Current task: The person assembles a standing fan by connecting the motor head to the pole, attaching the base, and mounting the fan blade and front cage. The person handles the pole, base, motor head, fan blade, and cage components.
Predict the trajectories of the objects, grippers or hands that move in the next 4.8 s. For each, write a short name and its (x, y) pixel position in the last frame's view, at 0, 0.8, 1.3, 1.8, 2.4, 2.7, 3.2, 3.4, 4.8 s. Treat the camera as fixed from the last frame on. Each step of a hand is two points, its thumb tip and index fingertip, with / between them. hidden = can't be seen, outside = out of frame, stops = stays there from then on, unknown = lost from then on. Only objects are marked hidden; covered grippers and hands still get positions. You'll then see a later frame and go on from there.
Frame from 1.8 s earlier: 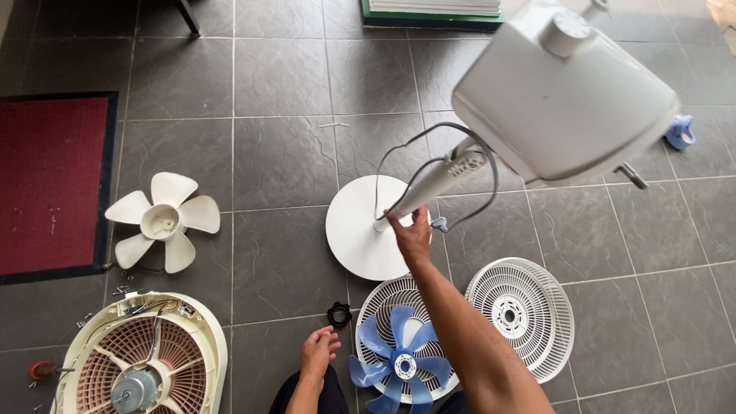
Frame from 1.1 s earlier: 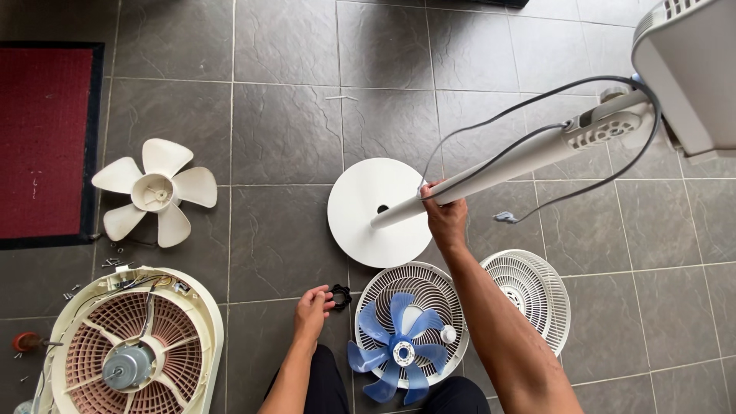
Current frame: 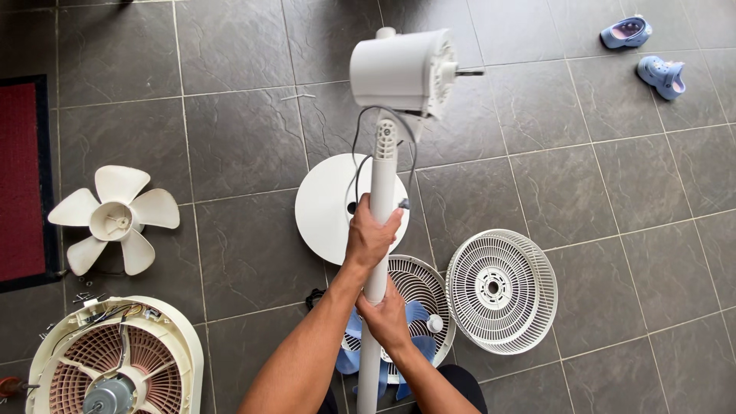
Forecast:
white fan motor head with upper pole and cord: (386, 136) (337, 164) (337, 166) (337, 179) (315, 165) (295, 159) (269, 163) stops
white lower pole tube: (369, 362) (381, 385) (385, 381) (374, 407) (396, 380) (401, 373) (410, 368) (404, 369) (419, 368)
left hand: (402, 211)/(389, 207) (370, 232)/(361, 224) (370, 235)/(362, 229) (375, 265)/(368, 267) (367, 250)/(360, 251) (361, 245)/(353, 246) (354, 239)/(348, 243) (354, 239)/(348, 242) (358, 239)/(355, 242)
right hand: (357, 292)/(365, 285) (356, 345)/(359, 339) (355, 336)/(362, 337) (347, 352)/(356, 352) (348, 335)/(351, 334) (354, 328)/(353, 319) (363, 317)/(367, 297) (355, 330)/(358, 312) (363, 327)/(369, 322)

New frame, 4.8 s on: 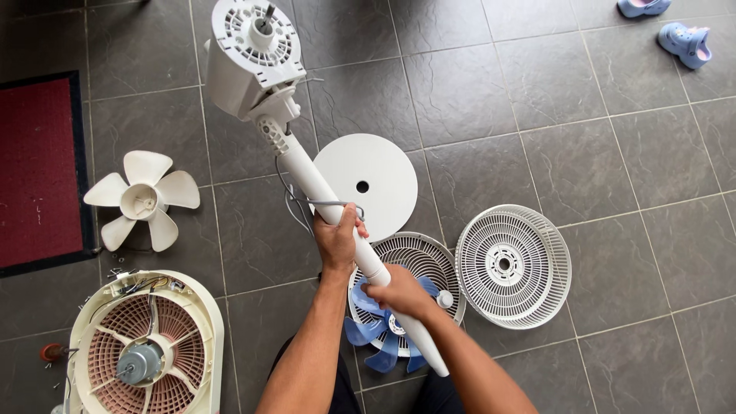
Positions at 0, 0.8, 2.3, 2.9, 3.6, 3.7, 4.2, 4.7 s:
white fan motor head with upper pole and cord: (273, 132) (269, 138) (266, 138) (275, 146) (279, 140) (286, 141) (283, 141) (288, 137)
white lower pole tube: (413, 328) (415, 329) (419, 334) (420, 342) (414, 342) stops
left hand: (354, 205)/(351, 209) (352, 208)/(349, 212) (353, 213)/(349, 217) (356, 215)/(351, 218) (362, 217)/(356, 221) stops

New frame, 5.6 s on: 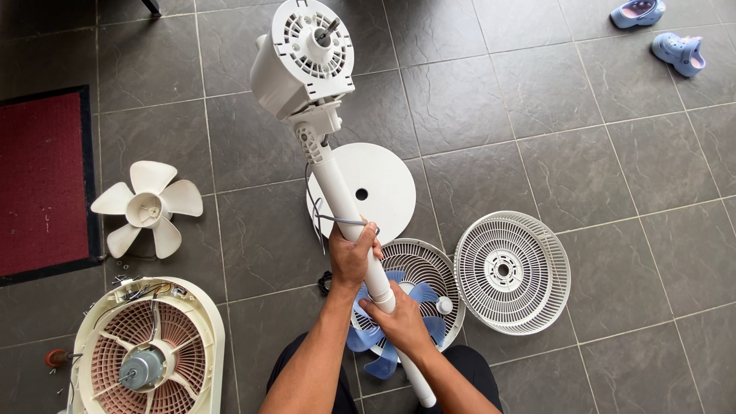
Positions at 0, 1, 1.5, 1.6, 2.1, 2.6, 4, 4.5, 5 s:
white fan motor head with upper pole and cord: (309, 141) (328, 145) (324, 143) (324, 144) (332, 142) stops
right hand: (362, 304)/(375, 298) (369, 308)/(376, 306) (367, 304)/(377, 298) (371, 305)/(369, 300) (369, 305)/(371, 299) (369, 303)/(377, 296) (366, 314)/(381, 301) (374, 322)/(384, 303) (373, 320)/(392, 298)

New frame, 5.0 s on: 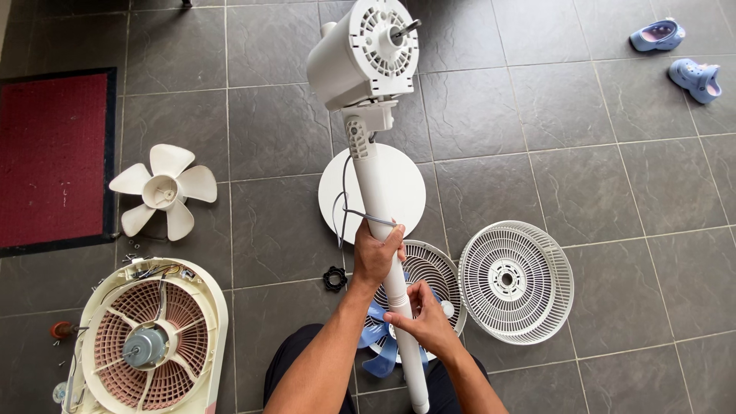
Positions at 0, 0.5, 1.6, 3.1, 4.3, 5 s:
white fan motor head with upper pole and cord: (358, 137) (359, 139) (367, 141) (370, 139) (363, 137) (361, 172)
white lower pole tube: (411, 360) (409, 361) (409, 362) (417, 370) (405, 356) (433, 301)
left hand: (402, 228)/(396, 225) (403, 228)/(396, 226) (406, 232)/(400, 230) (412, 230)/(404, 228) (408, 228)/(400, 226) (383, 257)/(377, 252)
right hand: (384, 316)/(403, 297) (382, 312)/(397, 299) (401, 308)/(390, 304) (397, 320)/(393, 306) (385, 320)/(403, 308) (496, 279)/(486, 278)

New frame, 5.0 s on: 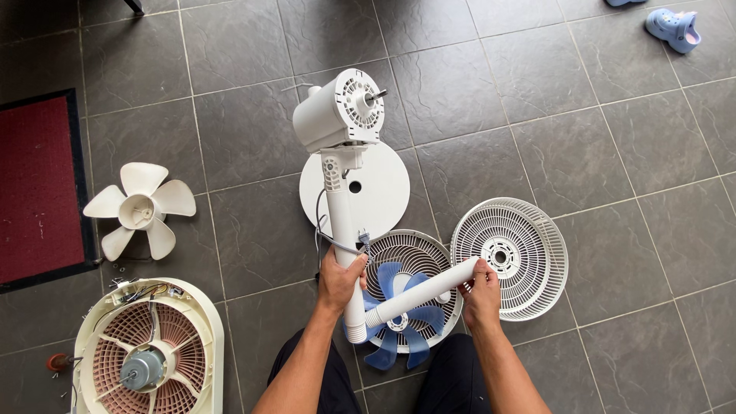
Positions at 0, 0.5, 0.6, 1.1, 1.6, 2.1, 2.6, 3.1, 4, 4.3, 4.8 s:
white fan motor head with upper pole and cord: (332, 173) (333, 185) (334, 186) (342, 193) (347, 192) (352, 188) (350, 196) stops
white lower pole tube: (423, 292) (440, 247) (446, 238) (435, 206) (421, 203) (412, 196) stops
left hand: (365, 257)/(359, 252) (359, 266)/(354, 265) (359, 265)/(353, 263) (359, 266)/(352, 263) (359, 260)/(350, 257) (356, 251)/(344, 250) (351, 257)/(336, 253) (340, 277)/(324, 272) (370, 286)/(374, 290) (363, 284)/(369, 288) (370, 280)/(375, 283)
right hand: (484, 263)/(474, 263) (502, 270)/(488, 267) (501, 269)/(488, 267) (455, 237)/(443, 238) (429, 244)/(431, 242) (411, 310)/(406, 307) (423, 338)/(420, 331) (429, 336)/(430, 332) (397, 297)/(400, 300) (399, 291)/(401, 292) (401, 290)/(401, 292)

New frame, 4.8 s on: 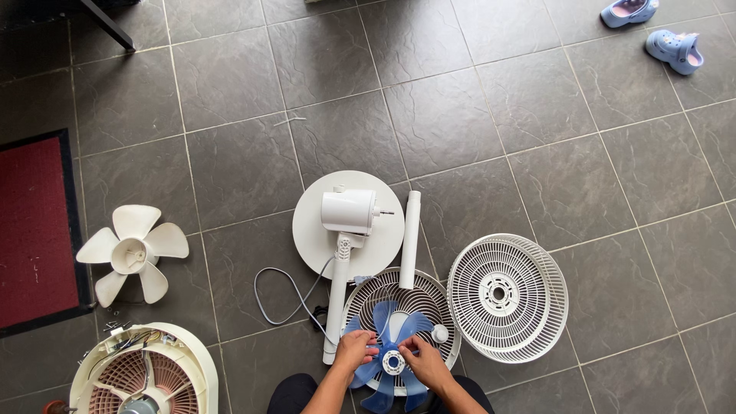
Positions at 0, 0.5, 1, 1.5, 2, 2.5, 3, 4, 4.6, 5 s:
white fan motor head with upper pole and cord: (344, 246) (344, 246) (344, 246) (347, 252) (342, 242) (346, 248) (351, 285) (346, 248) (340, 243) (342, 252)
left hand: (369, 334)/(375, 335) (369, 336)/(376, 334) (363, 346)/(369, 341) (339, 336)/(336, 328) (339, 349)/(323, 332) (341, 357)/(328, 338) (358, 405)/(363, 375) (338, 313)/(324, 301) (346, 297)/(331, 289) (363, 314)/(352, 304)
right hand: (400, 349)/(402, 349) (389, 355)/(388, 354) (402, 376)/(400, 370) (400, 369)/(397, 363) (398, 365)/(395, 359) (397, 368)/(395, 364) (437, 402)/(405, 390) (413, 347)/(402, 338) (403, 333)/(397, 325) (391, 342)/(388, 331)

